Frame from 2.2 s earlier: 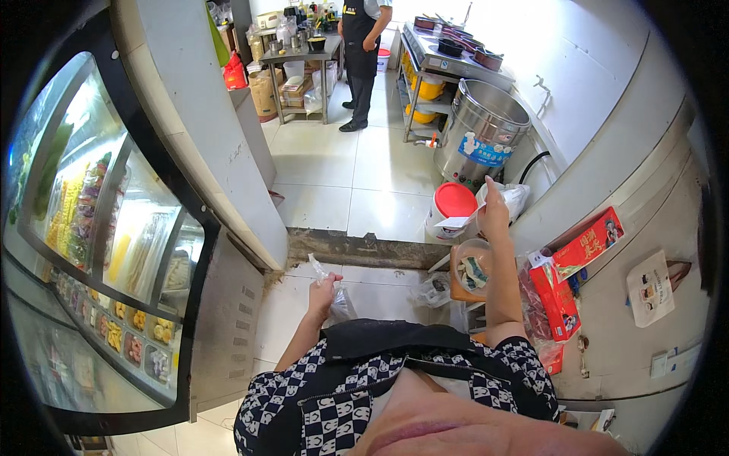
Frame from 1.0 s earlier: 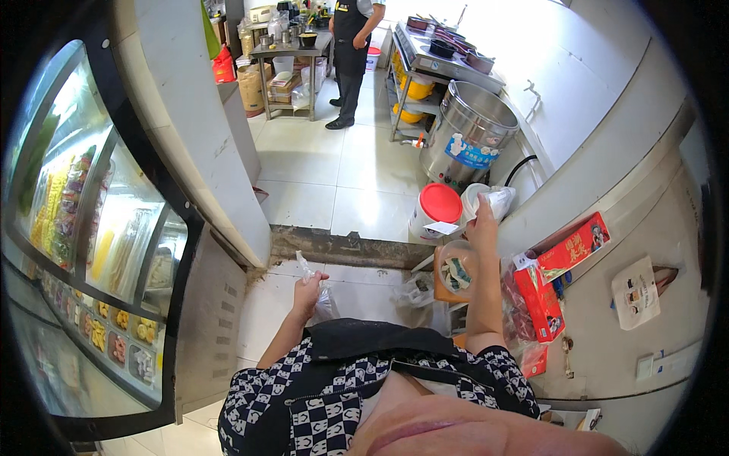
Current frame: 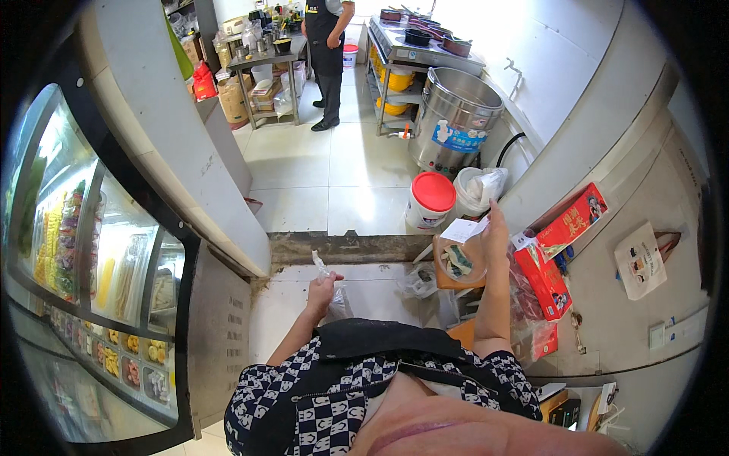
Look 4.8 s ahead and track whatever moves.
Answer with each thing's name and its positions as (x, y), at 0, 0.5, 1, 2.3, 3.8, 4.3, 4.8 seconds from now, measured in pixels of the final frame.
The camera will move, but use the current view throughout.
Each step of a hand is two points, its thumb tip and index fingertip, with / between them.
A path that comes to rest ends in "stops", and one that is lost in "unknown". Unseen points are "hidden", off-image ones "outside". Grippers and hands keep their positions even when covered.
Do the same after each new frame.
clear plastic bag of food: (338, 301) (338, 302) (355, 301) (466, 339) (473, 329) (468, 323) (461, 319)
small white notepad: (461, 230) (462, 230) (474, 252) (488, 365) hidden hidden hidden
left hand: (334, 273)/(343, 279) (333, 273)/(342, 279) (360, 274)/(366, 283) (479, 345)/(481, 342) (488, 320)/(485, 318) (482, 313)/(478, 311) (476, 306)/(471, 304)
right hand: (491, 221)/(492, 200) (492, 221)/(493, 202) (506, 265)/(504, 250) (496, 367)/(499, 363) outside outside outside

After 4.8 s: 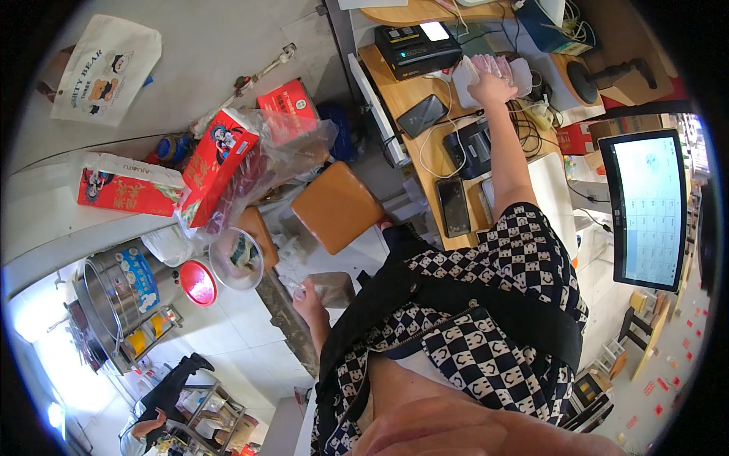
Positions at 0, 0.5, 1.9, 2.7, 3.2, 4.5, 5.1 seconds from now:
clear plastic bag of food: (329, 288) (312, 320) (255, 446) outside outside outside outside
stainless steel fridge door: hidden hidden hidden hidden (336, 424) (336, 424) outside
left hand: (308, 280)/(309, 281) (287, 317)/(296, 314) (254, 451)/(255, 445) outside outside outside outside
right hand: (479, 85)/(482, 80) (451, 103)/(461, 100) (229, 418)/(228, 416) (213, 453)/(213, 451) outside outside outside

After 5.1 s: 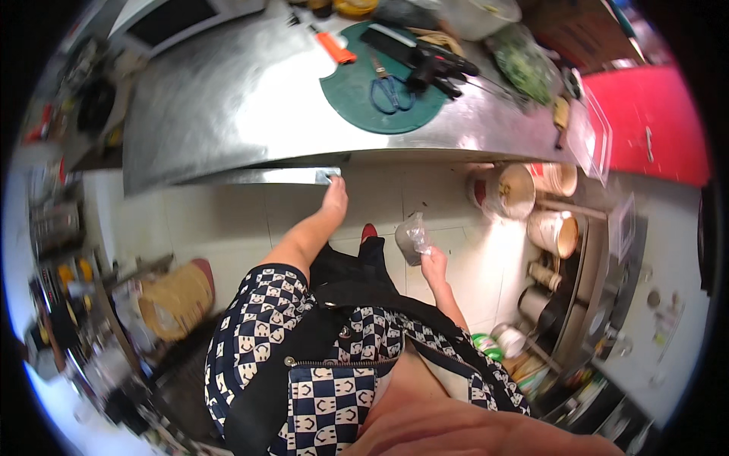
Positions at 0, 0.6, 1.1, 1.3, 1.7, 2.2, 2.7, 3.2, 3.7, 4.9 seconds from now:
clear plastic bag of food: (411, 239) (326, 213) (244, 188) (221, 169) (195, 133) (193, 111) hidden hidden hidden hidden
stainless steel fridge door: (262, 176) (218, 255) (212, 281) (209, 273) (204, 251) (206, 244) (210, 246) (260, 153) (272, 114) hidden
left hand: (340, 201)/(338, 194) (233, 311)/(228, 313) (209, 325)/(192, 330) (203, 325)/(188, 330) (207, 331)/(195, 339) (205, 330)/(196, 340) (208, 325)/(197, 336) (265, 230)/(255, 225) (241, 221)/(241, 217) (125, 154)/(129, 154)
right hand: (423, 249)/(420, 252) (332, 205)/(341, 210) (239, 169)/(242, 174) (218, 148)/(219, 157) (196, 117)/(198, 123) (194, 110)/(196, 104) (215, 170)/(218, 168) (264, 165)/(261, 157) (313, 151)/(317, 148) (142, 117)/(144, 117)

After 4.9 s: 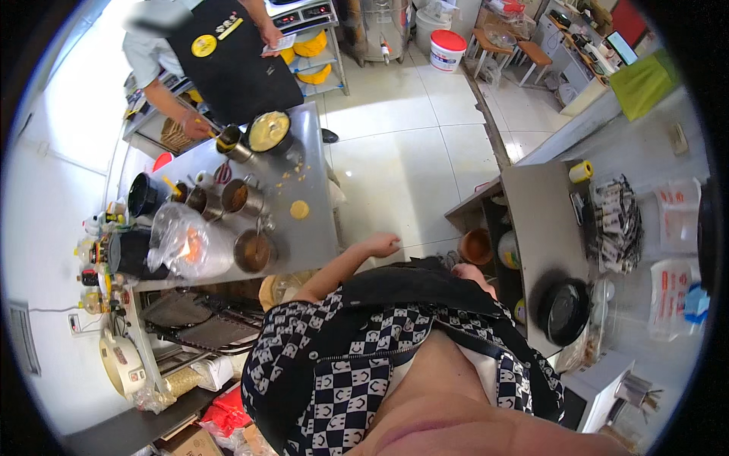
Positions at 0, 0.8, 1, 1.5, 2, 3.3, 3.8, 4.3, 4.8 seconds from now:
plastic pack of white napkins: hidden hidden hidden hidden hidden (610, 32) (609, 31) (595, 28) (608, 32)
left hand: (396, 251)/(395, 244) (384, 98)/(382, 103) (421, 66)/(420, 69) (499, 36)/(499, 38) (525, 50)/(523, 52) (628, 64)/(627, 63) (606, 37)/(602, 32) (591, 30)/(587, 21) (604, 34)/(604, 29)
right hand: (453, 274)/(452, 272) (494, 101)/(494, 104) (512, 136)/(513, 140) (539, 120)/(538, 125) (581, 115)/(580, 118) (638, 131)/(637, 132) (647, 114)/(646, 115) (645, 121)/(645, 122) (639, 102)/(639, 104)

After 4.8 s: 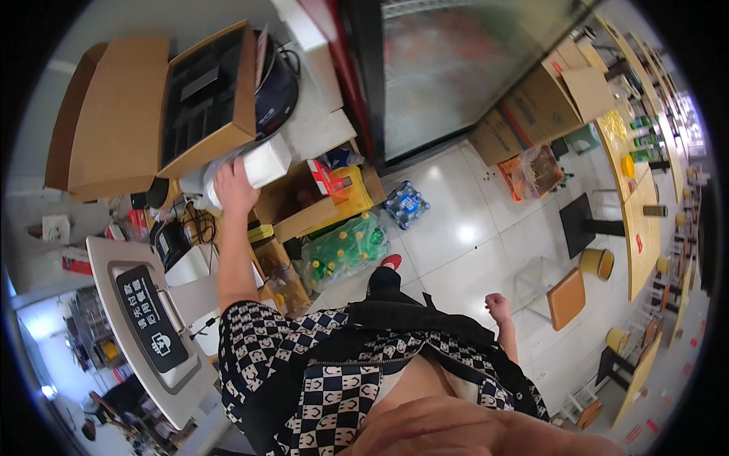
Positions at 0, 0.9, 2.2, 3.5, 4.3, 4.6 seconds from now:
plastic pack of white napkins: (251, 169) (517, 432) (643, 364) (667, 318) stops
white napkin box: hidden hidden (670, 378) (674, 345) (683, 340) (683, 342)
wooden napkin box lid: hidden hidden (671, 378) (673, 345) stops
left hand: (252, 185)/(241, 156) (495, 406)/(519, 402) (634, 359)/(640, 355) (661, 324)/(661, 323) (667, 327)/(664, 330) (671, 335)/(667, 336)
right hand: (487, 299)/(487, 299) (471, 414)/(470, 412) (581, 403)/(578, 404) (660, 341)/(661, 342) (667, 340)/(668, 336) (669, 345)/(667, 348)

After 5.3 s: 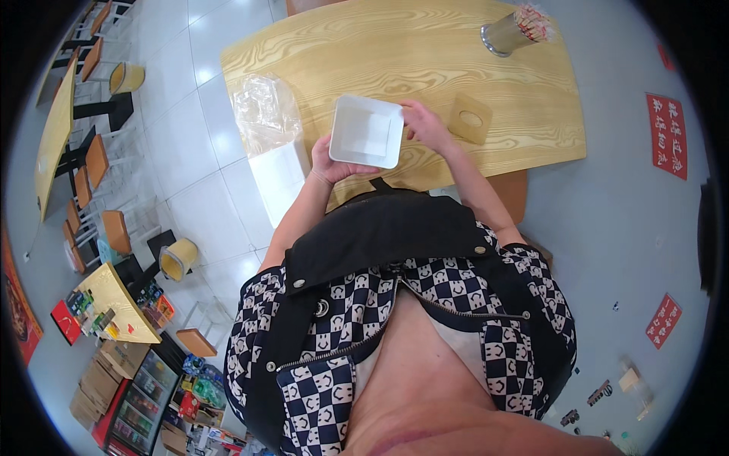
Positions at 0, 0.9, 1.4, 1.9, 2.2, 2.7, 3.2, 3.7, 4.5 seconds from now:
plastic pack of white napkins: (280, 177) (280, 177) (280, 177) (291, 180) (291, 186) (299, 178) (302, 165) stops
thin stack of white napkins: (367, 135) (376, 125) (419, 79) (416, 85) stops
left hand: (333, 129)/(367, 125) (302, 202)/(303, 191) (271, 196)/(258, 196) (287, 191)/(286, 186) (291, 198)/(288, 185) (296, 191)/(298, 179) (293, 175)/(295, 174) (294, 180)/(296, 181) (292, 176)/(292, 174)
right hand: (404, 112)/(404, 106) (373, 120)/(370, 115) (422, 70)/(434, 63) (303, 182)/(311, 174) (304, 188)/(301, 174) (312, 170)/(315, 165) (314, 161)/(316, 156) (313, 162)/(323, 156) (320, 156)/(327, 153)

